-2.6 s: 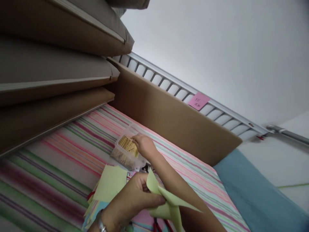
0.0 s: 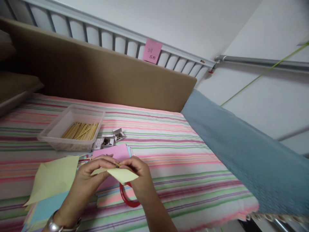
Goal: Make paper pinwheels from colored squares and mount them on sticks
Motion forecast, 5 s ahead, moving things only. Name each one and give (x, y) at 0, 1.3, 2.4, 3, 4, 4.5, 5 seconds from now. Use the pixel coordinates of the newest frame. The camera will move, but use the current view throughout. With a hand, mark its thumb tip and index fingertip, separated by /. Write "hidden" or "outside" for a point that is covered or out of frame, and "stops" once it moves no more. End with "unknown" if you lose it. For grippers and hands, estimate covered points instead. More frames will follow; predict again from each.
folded yellow paper pinwheel: (120, 175) (120, 174) (120, 172) (118, 169) hidden hidden (122, 115)
thin wooden stick: (118, 165) (119, 165) hidden hidden hidden hidden (121, 123)
left hand: (112, 169)/(114, 169) (113, 169)/(115, 169) (114, 169)/(115, 169) (111, 167)/(110, 167) (89, 147)/(89, 141) (91, 147)/(90, 143) (3, 144)/outside

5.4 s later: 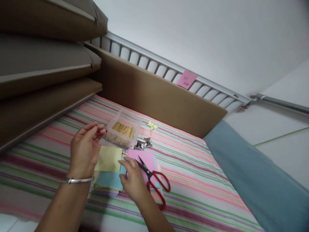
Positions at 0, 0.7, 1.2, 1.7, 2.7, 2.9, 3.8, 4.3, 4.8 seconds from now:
yellow paper square with diagonal slits: (109, 159) (109, 159) (108, 158) (132, 148) (126, 141) (127, 138) (131, 139) (135, 144) (137, 145)
red-handled scissors: (150, 175) (150, 175) (150, 175) (150, 175) (159, 180) (172, 183) (142, 188) stops
left hand: (99, 127)/(97, 125) (94, 126)/(92, 124) (89, 126)/(88, 125) (125, 144)/(130, 145) (128, 143)/(127, 140) (129, 141)/(128, 139) (131, 141)/(129, 140) (135, 145)/(133, 145) (137, 146)/(135, 146)
right hand: (125, 176)/(118, 163) (116, 156)/(123, 148) (117, 152)/(121, 144) (143, 151)/(143, 150) (165, 193)/(167, 178) (163, 192)/(159, 177) (139, 188)/(134, 191) (138, 188)/(136, 187) (138, 189)/(136, 187)

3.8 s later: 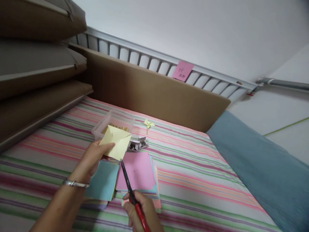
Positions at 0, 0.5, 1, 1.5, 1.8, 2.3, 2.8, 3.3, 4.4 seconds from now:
yellow paper square with diagonal slits: (115, 142) (120, 147) (122, 149) (125, 150) (125, 150) (124, 150) (124, 150) (126, 160) (121, 150)
red-handled scissors: (132, 197) (135, 196) (135, 195) (135, 193) (135, 193) (135, 192) (135, 193) (162, 176) (143, 190)
left hand: (117, 144)/(116, 143) (121, 148)/(121, 148) (124, 150)/(123, 149) (127, 151)/(126, 149) (127, 152)/(127, 150) (127, 152)/(126, 150) (127, 152)/(126, 150) (127, 161)/(128, 161) (126, 153)/(127, 149)
right hand: (125, 200)/(123, 201) (125, 198)/(125, 196) (126, 199)/(126, 196) (125, 197)/(126, 193) (126, 197)/(126, 193) (125, 196)/(126, 195) (127, 198)/(126, 195) (151, 181)/(151, 169) (136, 194)/(134, 185)

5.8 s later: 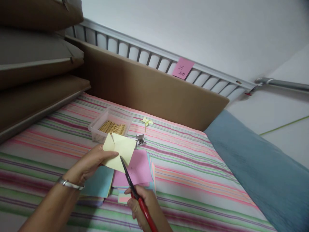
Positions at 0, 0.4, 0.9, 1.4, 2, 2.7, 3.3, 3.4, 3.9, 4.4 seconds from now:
yellow paper square with diagonal slits: (119, 151) (119, 152) (116, 148) (143, 187) (144, 164) (120, 148) (122, 150) stops
red-handled scissors: (135, 192) (134, 192) (150, 191) (163, 177) (165, 173) (137, 191) (137, 190) stops
left hand: (121, 154)/(125, 149) (122, 154)/(125, 149) (119, 152)/(122, 150) (146, 185)/(146, 187) (148, 168)/(148, 165) (124, 152)/(124, 148) (127, 153)/(128, 149) stops
right hand: (126, 199)/(124, 194) (125, 199)/(124, 195) (148, 203)/(141, 190) (154, 184)/(155, 169) (155, 173)/(158, 165) (128, 199)/(127, 191) (128, 196)/(127, 189) (128, 196)/(127, 189) (128, 193)/(127, 189) (127, 193)/(127, 190)

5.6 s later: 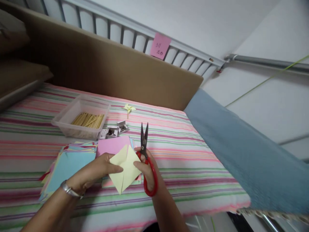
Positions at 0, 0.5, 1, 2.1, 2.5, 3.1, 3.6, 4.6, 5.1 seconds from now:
yellow paper square with diagonal slits: (125, 168) (118, 151) (90, 141) (93, 143) (94, 143) (111, 159) (127, 156) (90, 143) (92, 145)
red-handled scissors: (144, 155) (142, 154) (119, 174) (117, 176) (117, 176) (145, 154) (149, 152) (119, 176) (118, 176)
left hand: (126, 167)/(130, 164) (123, 150)/(126, 147) (97, 141)/(98, 135) (98, 144)/(101, 137) (98, 144)/(101, 138) (113, 160)/(117, 156) (125, 154)/(129, 152) (94, 143)/(97, 136) (95, 145)/(100, 139)
right hand: (136, 161)/(137, 150) (132, 159)/(134, 150) (110, 182)/(111, 177) (107, 185)/(110, 182) (107, 185)/(110, 182) (135, 159)/(137, 149) (139, 156)/(142, 148) (112, 185)/(110, 180) (111, 187)/(110, 181)

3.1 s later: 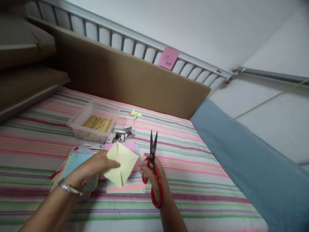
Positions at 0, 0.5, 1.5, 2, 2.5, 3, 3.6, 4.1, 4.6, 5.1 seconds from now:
yellow paper square with diagonal slits: (120, 163) (135, 162) (101, 146) (103, 147) (103, 148) (103, 148) (104, 146) (117, 155) (129, 154) (127, 179)
red-handled scissors: (153, 161) (157, 160) (126, 182) (125, 182) (125, 182) (125, 182) (151, 164) (152, 171) stops
left hand: (122, 164)/(125, 161) (134, 160)/(137, 157) (106, 146)/(108, 140) (106, 148)/(110, 142) (108, 148)/(110, 142) (108, 149)/(110, 143) (108, 147)/(112, 138) (119, 157)/(124, 149) (126, 152)/(128, 151) (129, 167)/(125, 173)
right hand: (142, 166)/(145, 156) (146, 162)/(150, 155) (118, 191)/(117, 185) (118, 192)/(116, 186) (117, 193)/(116, 186) (117, 193)/(116, 186) (153, 169)/(151, 159) (145, 159)/(146, 149) (133, 148)/(135, 148) (130, 172)/(130, 173)

